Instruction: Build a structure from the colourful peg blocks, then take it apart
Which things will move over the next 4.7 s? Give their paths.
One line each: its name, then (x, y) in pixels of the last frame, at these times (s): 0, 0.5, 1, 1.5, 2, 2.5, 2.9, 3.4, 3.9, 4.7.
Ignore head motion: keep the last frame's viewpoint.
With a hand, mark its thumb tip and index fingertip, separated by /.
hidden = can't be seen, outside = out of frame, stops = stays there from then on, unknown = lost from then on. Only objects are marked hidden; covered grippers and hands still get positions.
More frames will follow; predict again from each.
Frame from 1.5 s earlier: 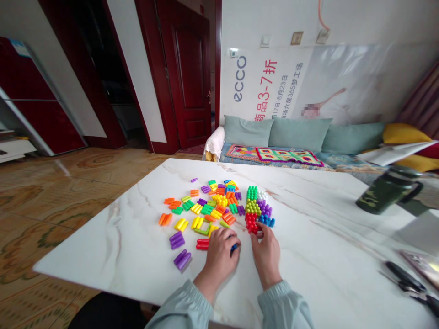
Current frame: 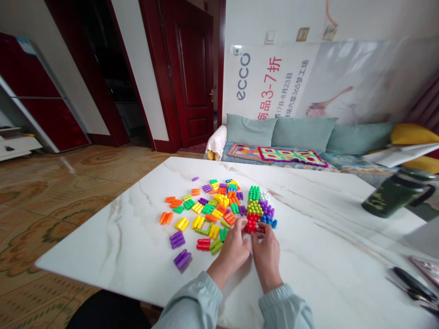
left hand: (244, 241)/(249, 222) (243, 242)/(250, 223) (240, 252)/(248, 238) (220, 248)/(227, 232) (217, 245)/(227, 236) (232, 208)/(235, 189) (221, 198)/(223, 192) (212, 190)/(211, 187) (213, 192)/(215, 188) (223, 197)/(227, 196)
right hand: (255, 232)/(257, 224) (255, 233)/(255, 225) (254, 229)/(256, 226) (229, 228)/(227, 231) stops

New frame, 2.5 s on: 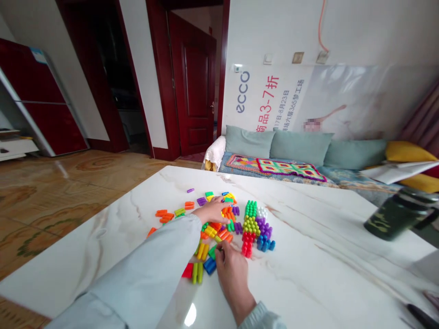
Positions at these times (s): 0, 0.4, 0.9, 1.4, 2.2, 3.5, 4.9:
orange peg block: hidden hidden hidden hidden hidden (220, 249) (261, 254)
left hand: (227, 225)/(231, 204) (215, 213)/(218, 206) (205, 205)/(205, 201) (206, 206)/(210, 202) (218, 212)/(222, 210) (215, 247)/(222, 243) (221, 256)/(229, 256)
right hand: (221, 252)/(217, 253) (220, 252)/(217, 252) (219, 251)/(217, 252) (220, 251)/(217, 252) (219, 251)/(216, 252) (225, 252)/(225, 237) (269, 257)/(267, 250)

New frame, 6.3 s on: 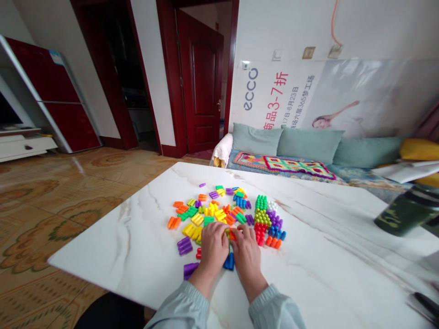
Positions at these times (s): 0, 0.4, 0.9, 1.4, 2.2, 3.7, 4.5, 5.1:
orange peg block: (232, 235) (232, 235) (237, 234) (241, 233) (273, 246) stops
green peg block: (241, 218) (241, 218) (241, 218) (241, 218) (241, 218) (241, 218) (241, 218) (241, 208)
left hand: (223, 234)/(230, 228) (227, 237)/(234, 230) (233, 236)/(238, 231) (236, 236)/(236, 232) (233, 233)/(236, 236) (225, 228)/(228, 223) (231, 219)/(240, 207) (233, 210)/(237, 210)
right hand: (234, 236)/(230, 231) (234, 234)/(231, 233) (239, 234)/(244, 230) (245, 238)/(246, 233) (280, 249)/(282, 246) (233, 248)/(234, 245) (236, 247)/(233, 251) (236, 248)/(233, 251)

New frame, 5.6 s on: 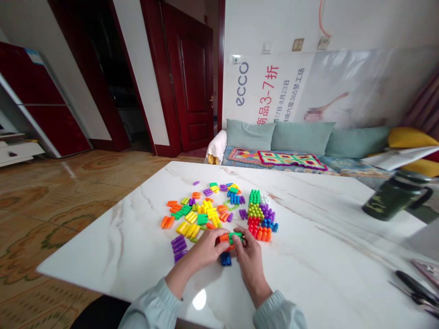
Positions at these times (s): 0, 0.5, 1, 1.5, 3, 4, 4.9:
orange peg block: (224, 238) (211, 236) (230, 235) (267, 235) (265, 242) stops
green peg block: (236, 237) (220, 246) hidden hidden hidden hidden hidden
left hand: (227, 242)/(231, 240) (214, 239)/(214, 231) (227, 238)/(230, 229) (228, 240)/(230, 229) (225, 240)/(233, 238) (219, 198)/(223, 186) (224, 197)/(229, 197)
right hand: (234, 235)/(234, 231) (228, 240)/(227, 228) (234, 236)/(235, 233) (272, 239)/(273, 237) (233, 238)/(228, 238) stops

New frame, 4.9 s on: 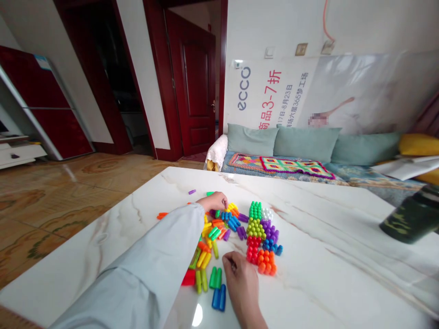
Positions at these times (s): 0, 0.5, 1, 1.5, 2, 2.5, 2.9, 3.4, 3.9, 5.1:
yellow peg block: (233, 207) (229, 207) (224, 207) (220, 268) (209, 267) (213, 260) (216, 260) (220, 259) (220, 261) (286, 258)
yellow peg block: hidden hidden hidden (209, 253) (198, 264) (200, 260) (202, 271) (203, 263) (210, 262) (215, 263)
small orange peg block: (235, 213) (235, 212) (228, 205) (221, 249) (234, 249) (222, 259) hidden hidden hidden (224, 258)
left hand: (222, 209)/(227, 209) (224, 213)/(239, 210) (226, 212)/(231, 204) (222, 258)/(223, 257) (211, 263)/(210, 265) (209, 259)/(211, 242) (206, 262)/(212, 242) (216, 270)/(215, 246) (216, 266)/(217, 248) (218, 268)/(216, 259)
right hand: (228, 258)/(223, 263) (228, 259)/(223, 264) (228, 258)/(223, 263) (229, 257)/(223, 253) (230, 254)/(229, 257) (222, 261)/(220, 254) (219, 263)/(220, 263) (222, 264)/(221, 258) (221, 267)/(219, 261) (291, 262)/(288, 255)

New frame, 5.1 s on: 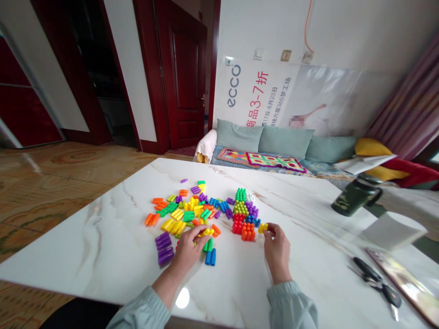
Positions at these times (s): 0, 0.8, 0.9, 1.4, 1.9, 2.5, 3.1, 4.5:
yellow peg block: (208, 232) (209, 233) (210, 234) (212, 236) (215, 238) (263, 233) (259, 233) (259, 234)
left hand: (210, 235)/(209, 229) (211, 236)/(212, 230) (211, 237)/(213, 231) (211, 238)/(214, 231) (214, 240)/(216, 236) (214, 242)/(216, 238) (211, 237)/(213, 240) (188, 233)/(191, 221)
right hand: (266, 230)/(265, 226) (262, 231)/(261, 227) (264, 229)/(264, 225) (215, 242)/(215, 239) (218, 243)/(217, 239) (266, 234)/(266, 232) (262, 233)/(264, 230) (226, 240)/(225, 239)

